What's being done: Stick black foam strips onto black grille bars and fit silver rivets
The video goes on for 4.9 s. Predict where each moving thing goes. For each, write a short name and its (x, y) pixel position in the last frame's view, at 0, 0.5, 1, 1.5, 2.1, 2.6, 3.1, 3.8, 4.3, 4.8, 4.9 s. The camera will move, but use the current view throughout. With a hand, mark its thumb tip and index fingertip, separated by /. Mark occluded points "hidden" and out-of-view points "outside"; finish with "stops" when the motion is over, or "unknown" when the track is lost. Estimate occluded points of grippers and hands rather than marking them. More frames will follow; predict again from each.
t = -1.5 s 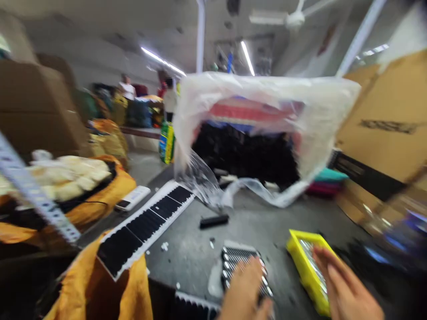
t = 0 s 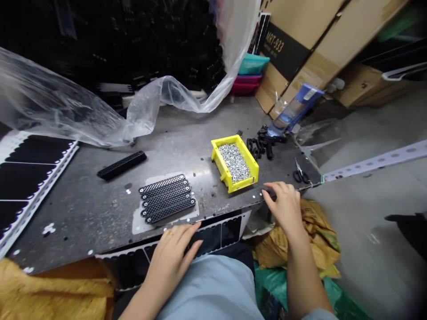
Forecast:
backing sheet of black foam strips: (199, 242) (198, 243) (196, 243) (162, 258) (167, 255) (171, 255) (174, 255) (173, 253) (172, 253) (174, 255) (176, 256)
left hand: (198, 241)/(201, 226) (198, 229)/(201, 226) (201, 222)/(202, 216) (200, 223)/(207, 222) (198, 219)/(205, 215) (198, 220)/(207, 217) (202, 222)/(210, 220) (213, 224)/(219, 221) (212, 220)/(218, 220) (216, 223)/(223, 222) (216, 222)/(223, 222)
right hand: (264, 190)/(263, 188) (244, 182)/(241, 181) (217, 220)/(208, 219) (210, 225)/(204, 214) (210, 222)/(207, 213) (217, 225)/(211, 219) (219, 229)/(216, 221) (224, 228)/(222, 217) (223, 233)/(222, 224) (234, 236)/(228, 233) (236, 234)/(230, 233)

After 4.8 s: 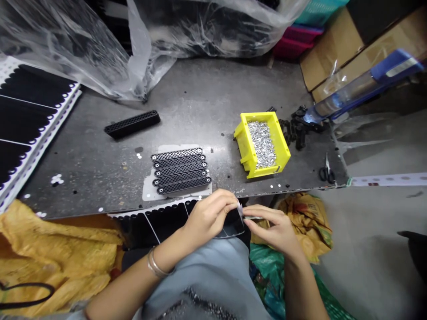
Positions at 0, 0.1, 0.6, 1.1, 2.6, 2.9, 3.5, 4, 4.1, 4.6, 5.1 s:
backing sheet of black foam strips: (177, 221) (179, 222) (200, 221) (200, 221) (174, 218) (173, 218) (168, 215) (168, 215) (168, 215) (168, 215) (201, 216)
black foam strip: hidden (243, 219) (217, 194) (181, 191) (184, 189) stops
black foam strip: hidden hidden hidden hidden (235, 205) (274, 217) (177, 181) (178, 181) stops
left hand: (233, 207)/(241, 208) (233, 206)/(241, 208) (196, 209)/(202, 206) (153, 194)/(160, 197) (228, 199)/(229, 208) (220, 197)/(224, 191) (148, 186)/(155, 185) (155, 184)/(156, 189) (155, 185)/(156, 190) (191, 210)/(196, 207) (202, 208)/(213, 203)
right hand: (245, 221)/(241, 217) (248, 219)/(243, 218) (220, 199)/(212, 193) (177, 197)/(162, 195) (238, 207)/(232, 195) (272, 210)/(279, 198) (172, 189)/(161, 188) (186, 184)/(177, 178) (196, 178)/(190, 176) (230, 199)/(221, 193) (230, 217)/(228, 218)

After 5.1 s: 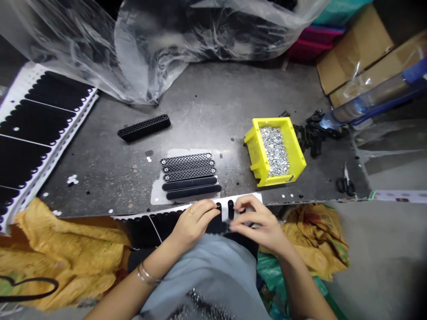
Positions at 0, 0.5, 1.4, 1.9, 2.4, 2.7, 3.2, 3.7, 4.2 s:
backing sheet of black foam strips: (207, 222) (188, 223) (188, 223) (188, 223) (204, 221) (188, 224) stops
black foam strip: (228, 228) (186, 176) stops
black foam strip: hidden hidden hidden hidden (252, 221) (193, 169) (181, 171) (188, 170) (186, 170)
left hand: (209, 214)/(220, 211) (153, 182)/(155, 181) (164, 178)/(163, 186) (175, 205)/(177, 206) (197, 215)/(208, 212) (157, 185)/(157, 180) (162, 171)/(164, 176) (162, 170)/(162, 177) (167, 195)/(170, 196)
right hand: (238, 227)/(236, 228) (182, 179)/(161, 165) (202, 176)/(197, 173) (227, 203)/(218, 195) (252, 222)/(250, 213) (185, 172)/(173, 161) (169, 177)/(166, 175) (204, 166)/(199, 167) (214, 196)/(205, 193)

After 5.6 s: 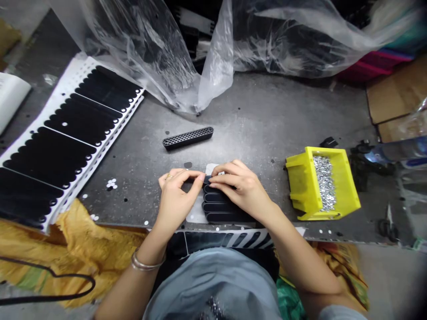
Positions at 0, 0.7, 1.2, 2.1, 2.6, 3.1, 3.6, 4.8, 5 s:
backing sheet of black foam strips: (213, 240) (213, 240) (213, 240) (222, 233) (209, 236) (218, 241) (218, 241) (218, 241) (206, 241)
set of five black grille bars: (227, 200) (227, 200) (269, 217) (232, 194) stops
black foam strip: (230, 218) (230, 218) (274, 244) hidden hidden hidden hidden hidden hidden
black foam strip: (225, 208) (225, 208) (268, 229) hidden hidden hidden hidden hidden hidden
black foam strip: (220, 198) (220, 198) (263, 211) hidden hidden hidden hidden hidden hidden
black foam strip: (216, 190) (216, 190) (263, 199) hidden hidden hidden hidden hidden hidden
black foam strip: (219, 180) (230, 178) (268, 190) hidden hidden hidden hidden hidden hidden
black foam strip: hidden hidden hidden hidden (281, 230) (232, 215) (228, 215) (228, 210) (228, 210)
left hand: (201, 176)/(204, 179) (203, 175)/(201, 179) (261, 240)/(257, 179) (254, 249)/(260, 212) (285, 234)/(285, 235) (200, 217)/(202, 216) (204, 215)/(208, 216) (228, 235)/(235, 236) (257, 254)/(273, 247)
right hand: (212, 185)/(207, 186) (258, 175)/(251, 173) (272, 263)/(296, 184) (293, 238)/(283, 227) (302, 242)/(298, 235) (229, 231)/(219, 226) (222, 228)/(213, 223) (284, 239)/(280, 229) (273, 243)/(271, 231)

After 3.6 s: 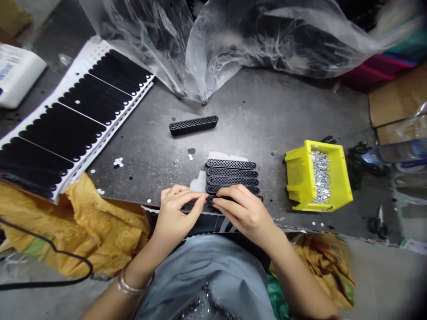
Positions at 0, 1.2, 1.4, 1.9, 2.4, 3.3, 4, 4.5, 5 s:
backing sheet of black foam strips: (213, 225) (213, 225) (203, 225) (204, 224) (221, 228) (221, 228) (221, 228) (221, 228) (234, 230)
black foam strip: hidden hidden (258, 231) (257, 230) (251, 197) (224, 189) (226, 189) (228, 189) (231, 188)
left hand: (203, 197)/(207, 199) (225, 216)/(231, 216) (250, 237)/(267, 230) (248, 230)/(261, 223) (227, 222)/(239, 220) (209, 191)/(213, 189) (198, 185)/(204, 186) (206, 184)/(203, 191) (233, 228)/(244, 225)
right hand: (219, 208)/(211, 203) (278, 223)/(274, 213) (266, 229)/(266, 216) (267, 232)/(267, 223) (253, 201)/(255, 179) (226, 200)/(215, 190) (223, 195)/(214, 190) (255, 189)/(249, 188) (258, 226)/(252, 216)

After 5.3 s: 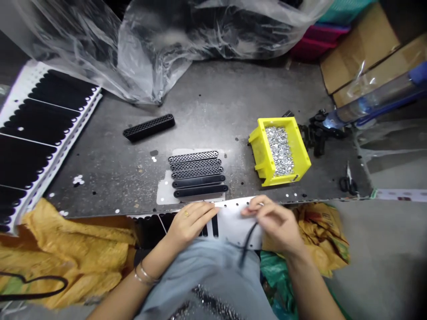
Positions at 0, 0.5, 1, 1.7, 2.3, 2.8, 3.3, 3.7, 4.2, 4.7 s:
backing sheet of black foam strips: (210, 224) (196, 221) stops
black foam strip: (248, 242) (259, 183) (256, 184) (242, 183) (232, 179) (255, 178) (180, 190) (183, 184) (187, 178) (188, 174)
left hand: (206, 219)/(218, 212) (225, 183)/(226, 175) (227, 184)/(226, 175) (226, 182)/(221, 179) (216, 178)/(215, 181) (216, 175)/(222, 173) (185, 191)/(184, 198) (159, 193)/(160, 200) (165, 182)/(170, 180) (167, 176)/(171, 180)
right hand: (259, 218)/(256, 219) (245, 183)/(249, 181) (243, 186)/(245, 184) (231, 181)/(230, 180) (223, 178)/(215, 178) (243, 174)/(239, 173) (192, 201)/(172, 171) (227, 156)/(220, 150) (187, 186)/(173, 181) (185, 178)/(177, 179)

